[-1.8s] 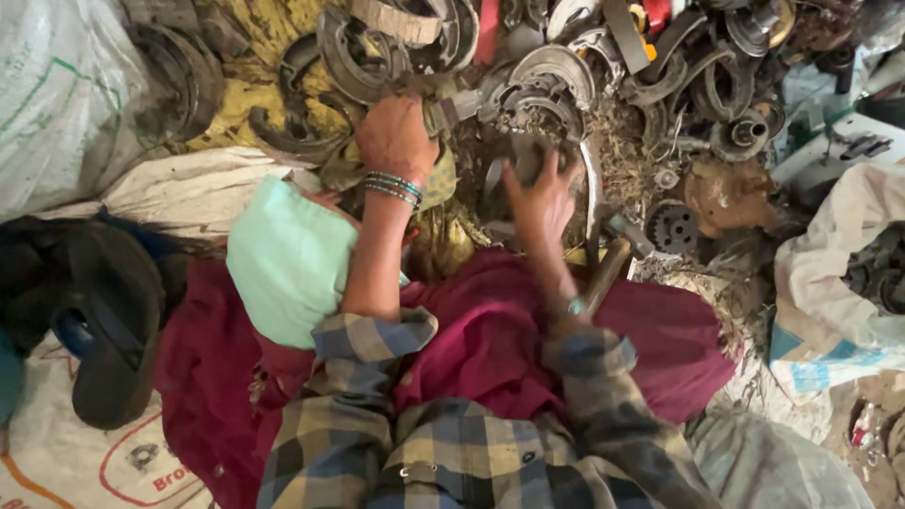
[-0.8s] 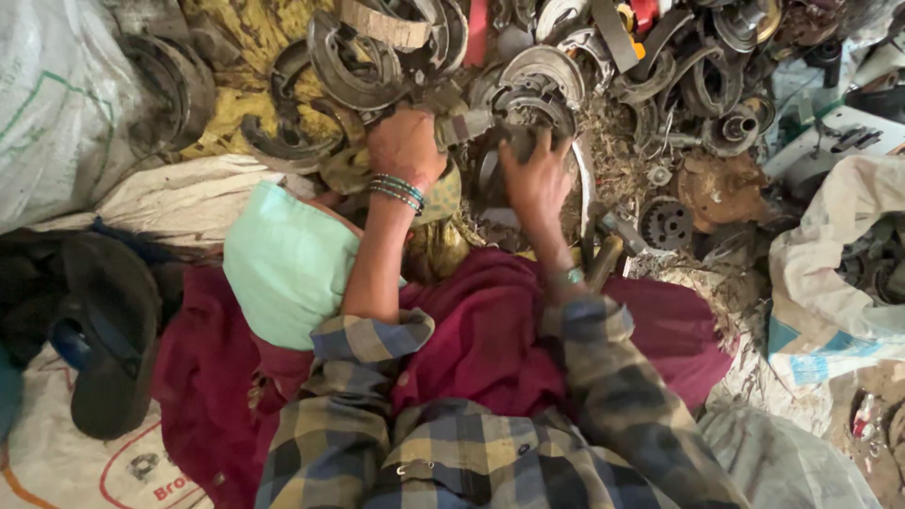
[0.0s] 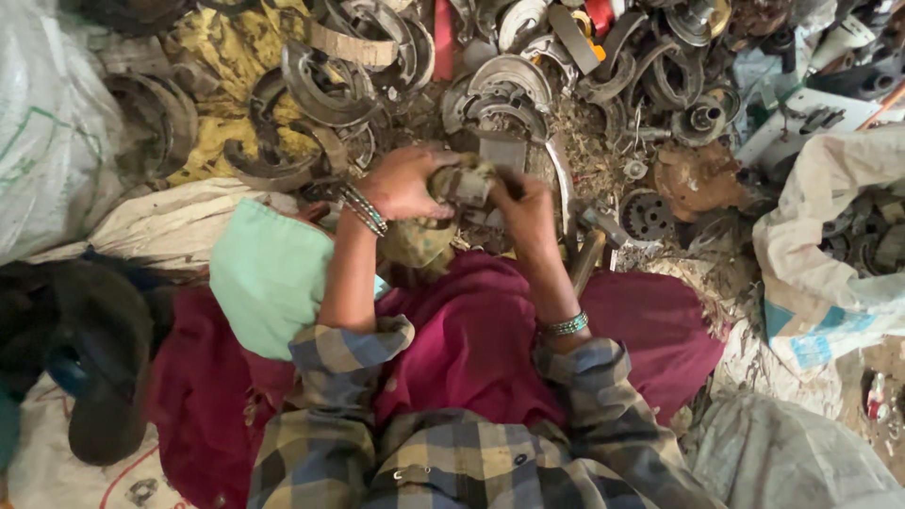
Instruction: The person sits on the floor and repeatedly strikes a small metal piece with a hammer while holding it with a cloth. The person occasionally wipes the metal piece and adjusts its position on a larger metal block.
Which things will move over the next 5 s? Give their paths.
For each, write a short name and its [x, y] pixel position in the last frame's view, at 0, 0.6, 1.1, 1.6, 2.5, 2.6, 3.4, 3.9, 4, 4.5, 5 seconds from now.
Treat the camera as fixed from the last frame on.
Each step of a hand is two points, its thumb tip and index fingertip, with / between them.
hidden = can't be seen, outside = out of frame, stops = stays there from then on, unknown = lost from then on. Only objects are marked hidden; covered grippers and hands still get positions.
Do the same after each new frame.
wooden-handled hammer: [590, 257] [590, 257] [590, 257] [590, 257] [590, 257] [590, 257] [590, 257] [590, 257] [590, 257] [576, 257] [570, 273]
olive green cloth: [421, 238] [431, 218] [466, 207] [478, 226] [512, 200] [522, 208] [495, 203] [481, 192] [482, 186] [443, 190] [439, 192]
grey curved brake shoe: [474, 187] [459, 139] [496, 138] [528, 190] [578, 174] [579, 177] [529, 179] [508, 150] [512, 149] [467, 147] [463, 156]
left hand: [451, 214]/[462, 153] [445, 173]/[433, 129] [472, 208]/[483, 143] [459, 229]/[485, 178] [503, 176]/[509, 163] [512, 193]/[517, 185] [503, 208]/[521, 154] [491, 194]/[502, 161] [493, 200]/[504, 154] [450, 178]/[439, 149] [447, 180]/[442, 140]
right hand: [488, 184]/[487, 164] [423, 244]/[470, 170] [513, 204]/[509, 176] [517, 200]/[519, 189] [564, 198]/[576, 177] [560, 200]/[581, 179] [526, 206]/[545, 177] [452, 216]/[527, 170] [446, 221]/[522, 170] [550, 251]/[583, 223] [576, 258]/[567, 255]

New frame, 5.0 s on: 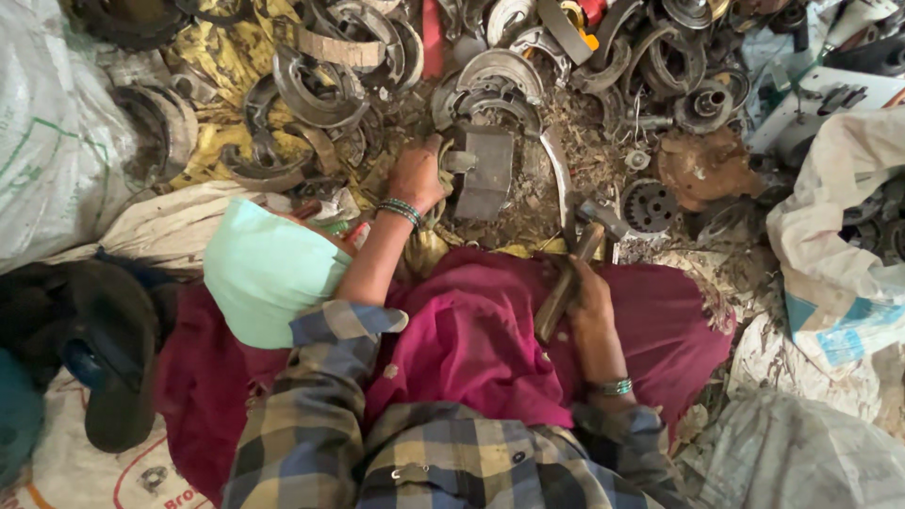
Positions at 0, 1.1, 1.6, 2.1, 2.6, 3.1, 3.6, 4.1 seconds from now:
wooden-handled hammer: [573, 271] [507, 221] [801, 222] [650, 136] [523, 189] [551, 194] [848, 196] [809, 166]
olive green cloth: [436, 198] [441, 209] [437, 212] [442, 207] [443, 218] stops
left hand: [443, 186]/[435, 147] [437, 166]/[437, 159] [437, 165]/[438, 162] [442, 166]/[436, 161] [444, 161]/[441, 159] [444, 167]/[443, 164] stops
right hand: [577, 256]/[569, 254] [502, 245]/[534, 225] [679, 260]/[703, 213] [617, 211]/[622, 198] [535, 206]/[541, 211] [526, 229]/[521, 212] [649, 217]/[664, 204] [725, 187]/[729, 163]

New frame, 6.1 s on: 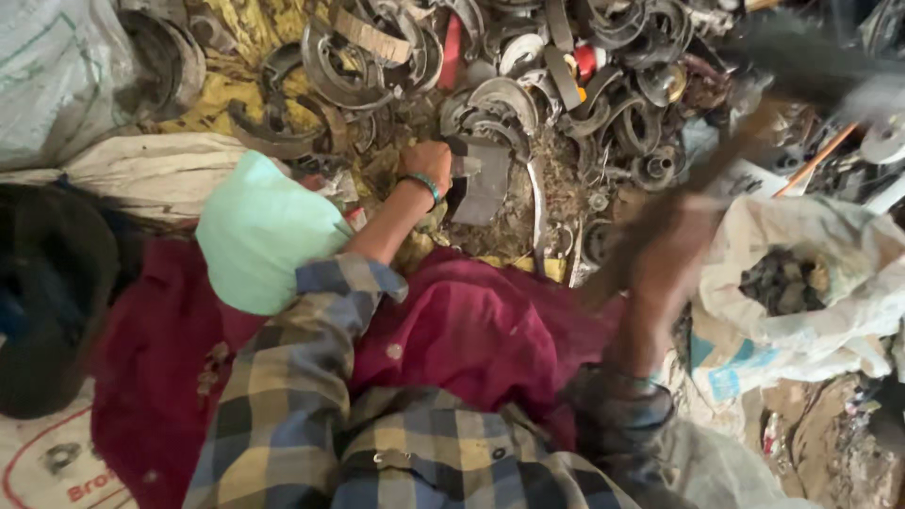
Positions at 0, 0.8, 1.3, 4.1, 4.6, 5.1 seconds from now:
wooden-handled hammer: [725, 165] [827, 239] [668, 162] [578, 207] [556, 222] [788, 256]
right hand: [686, 201]/[694, 198] [760, 228]/[757, 210] [647, 212]/[624, 222] [569, 243]/[569, 250] [555, 247]/[563, 234] [773, 261]/[800, 251]

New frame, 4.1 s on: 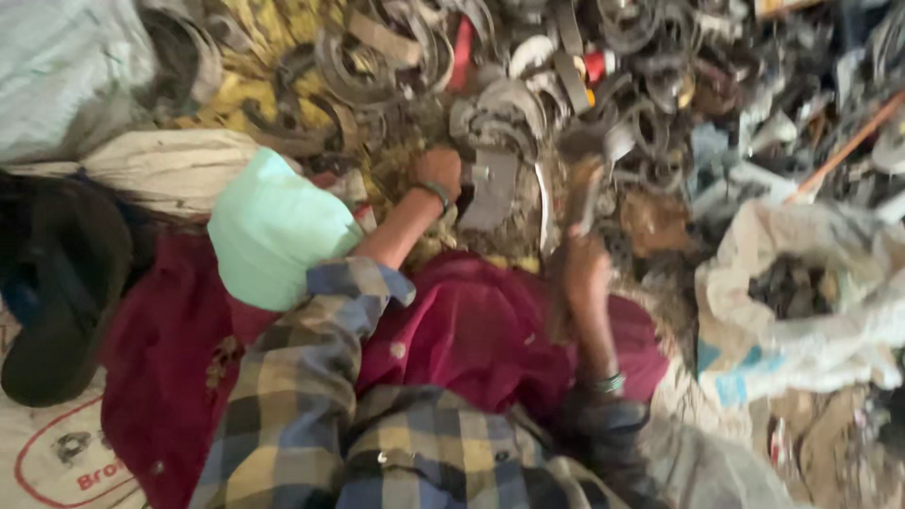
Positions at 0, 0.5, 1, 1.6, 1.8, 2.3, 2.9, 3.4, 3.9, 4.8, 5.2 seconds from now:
wooden-handled hammer: [580, 208] [559, 223] [787, 257] [716, 212] [791, 283] [674, 204] [544, 291] [562, 276] stops
olive green cloth: [438, 223] [436, 223] [433, 220] [437, 218] [436, 224] [432, 223] [442, 197] [468, 232] [456, 208] [469, 70] [468, 81]
grey curved brake shoe: [472, 174] [468, 174] [464, 168] [467, 169] [466, 177] [461, 174] [461, 164] [508, 221] [641, 217] [537, 127] [519, 114]
left hand: [440, 172]/[436, 172] [441, 171]/[440, 168] [438, 177]/[434, 174] [443, 171]/[441, 166] [441, 175]/[441, 171] [438, 175]/[438, 170] [431, 175]/[430, 158] [478, 222]/[492, 191] [456, 222]/[463, 162] [473, 89]/[443, 29] [469, 102]/[449, 41]
right hand: [571, 244]/[570, 251] [556, 247]/[564, 234] [773, 262]/[799, 252] [693, 255]/[668, 242] [760, 268]/[763, 232] [667, 239]/[642, 237] [555, 276]/[537, 298] [515, 237]/[546, 207] [690, 243]/[685, 243] [541, 146]/[543, 136] [517, 138]/[526, 126]

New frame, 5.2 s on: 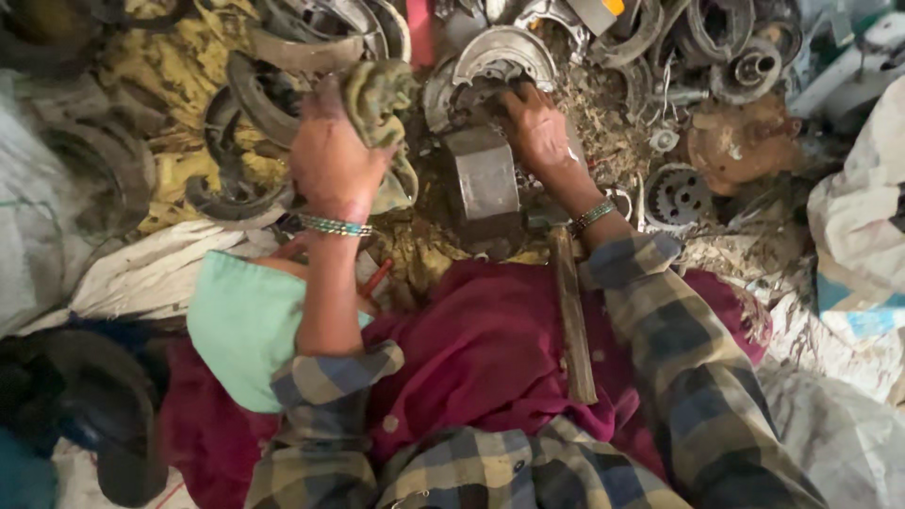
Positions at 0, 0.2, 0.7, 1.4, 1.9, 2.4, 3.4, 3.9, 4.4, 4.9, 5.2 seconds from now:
wooden-handled hammer: [570, 297] [570, 297] [570, 297] [570, 297] [570, 297] [570, 297] [570, 297] [570, 297] [570, 297] [565, 321] [553, 301]
olive green cloth: [382, 113] [390, 132] [431, 260] [448, 273] [446, 276] [422, 275] [529, 275] [544, 288] [531, 300] [405, 214] [401, 205]
brake shoe with tan lining: [308, 52] [308, 52] [308, 52] [308, 52] [283, 64] [487, 137] [570, 223] [581, 231] [554, 271] [425, 162] [422, 160]
left hand: [394, 135]/[336, 76] [396, 160]/[352, 100] [423, 225]/[424, 215] [457, 221]/[453, 214] [464, 221]/[460, 213] [421, 241]/[418, 222] [555, 283]/[526, 218] [534, 328]/[525, 254] [552, 335]/[536, 261] [420, 226]/[379, 182] [414, 209]/[387, 161]
right hand: [498, 120]/[504, 101] [500, 124]/[501, 100] [506, 127]/[498, 96] outside [317, 89]/[294, 53] [493, 183]/[486, 143] [551, 275]/[576, 267] [537, 300]/[579, 271] [533, 305]/[546, 283] [549, 289]/[564, 261] [545, 281]/[576, 250]

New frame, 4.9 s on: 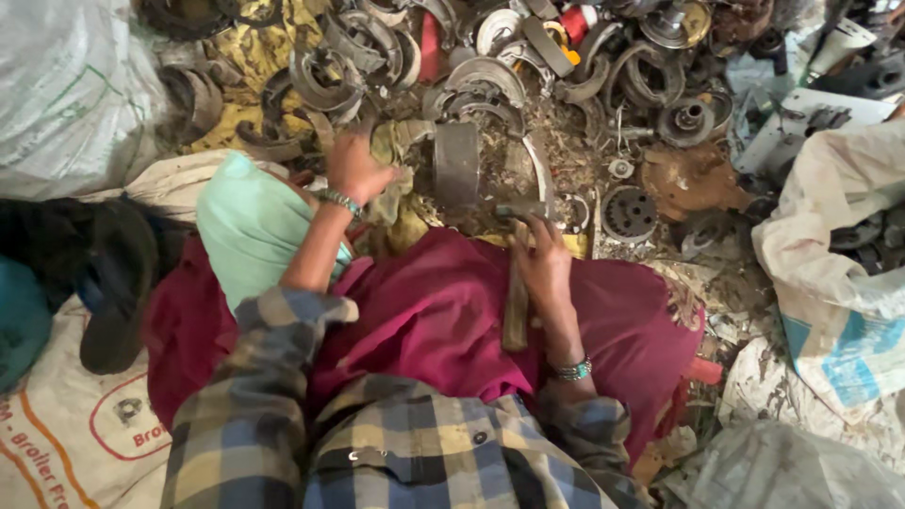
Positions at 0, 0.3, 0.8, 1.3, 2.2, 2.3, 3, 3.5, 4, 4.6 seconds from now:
wooden-handled hammer: [519, 269] [518, 270] [519, 272] [502, 209] [587, 128] [510, 170] [520, 185] [668, 154] [633, 97] [564, 133]
olive green cloth: [396, 163] [397, 171] [401, 185] [412, 169] [419, 156] [424, 157] stops
brake shoe with tan lining: [420, 131] [419, 142] [420, 149] [425, 148] [428, 143] [433, 145] [431, 159] [434, 153] [428, 150] [425, 151]
left hand: [406, 174]/[379, 133] [407, 176]/[391, 133] [405, 179]/[399, 137] [413, 176]/[403, 141] [411, 174]/[409, 142] [414, 173]/[412, 148] [412, 168]/[410, 149] [412, 171]/[413, 135] [408, 158]/[409, 135] [410, 159]/[410, 142]
right hand: [508, 240]/[522, 214] [511, 250]/[541, 227] [507, 245]/[505, 252] [477, 216]/[498, 200] [510, 155]/[522, 121] [476, 185]/[483, 175] [465, 180]/[491, 164] [573, 118]/[611, 102] [584, 139]/[588, 138] [545, 160]/[560, 160]

